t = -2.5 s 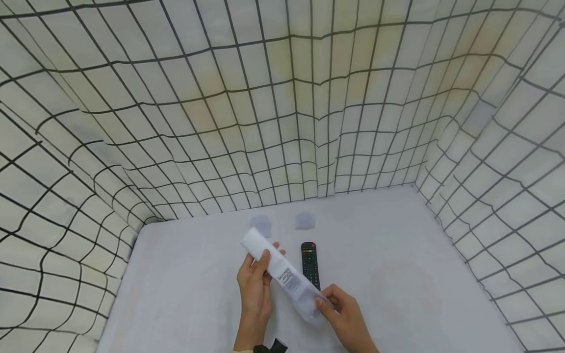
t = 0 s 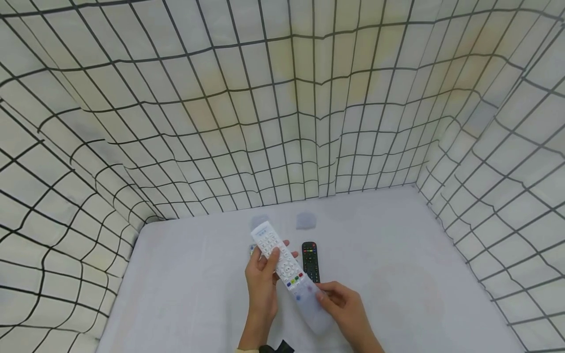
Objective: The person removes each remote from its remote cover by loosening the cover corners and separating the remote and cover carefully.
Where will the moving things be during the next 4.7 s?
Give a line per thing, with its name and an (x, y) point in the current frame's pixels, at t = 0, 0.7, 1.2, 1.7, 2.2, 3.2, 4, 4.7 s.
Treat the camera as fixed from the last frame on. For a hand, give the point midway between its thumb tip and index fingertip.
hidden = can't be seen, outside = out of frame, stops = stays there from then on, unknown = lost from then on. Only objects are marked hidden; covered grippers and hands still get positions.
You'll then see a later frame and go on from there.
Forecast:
white remote with colored buttons: (282, 264) (277, 259) (273, 262) (275, 265) (271, 263) (277, 266) (273, 265) (251, 262)
translucent remote cover: (312, 306) (312, 298) (321, 277) (324, 279) (322, 279) (322, 289) (322, 294) (329, 296)
left hand: (263, 241) (254, 240) (245, 250) (246, 252) (243, 248) (250, 248) (248, 247) (226, 248)
right hand: (303, 288) (309, 281) (304, 280) (302, 281) (306, 283) (311, 278) (312, 283) (323, 287)

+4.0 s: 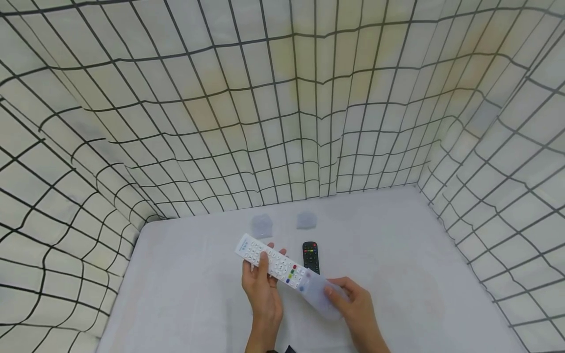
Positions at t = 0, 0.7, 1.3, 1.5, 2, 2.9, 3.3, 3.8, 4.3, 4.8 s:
white remote with colored buttons: (274, 265) (251, 262) (259, 274) (260, 278) (267, 283) (285, 279) (299, 277) (314, 282) (318, 291) (338, 279)
translucent remote cover: (322, 294) (330, 297) (351, 252) (345, 233) (345, 221) (348, 220) stops
left hand: (249, 247) (227, 247) (233, 259) (235, 262) (242, 265) (262, 258) (282, 253) (305, 258) (315, 271) (304, 268)
right hand: (312, 283) (324, 287) (341, 244) (339, 226) (339, 212) (346, 211) (334, 216) (309, 237) (310, 252) (347, 249)

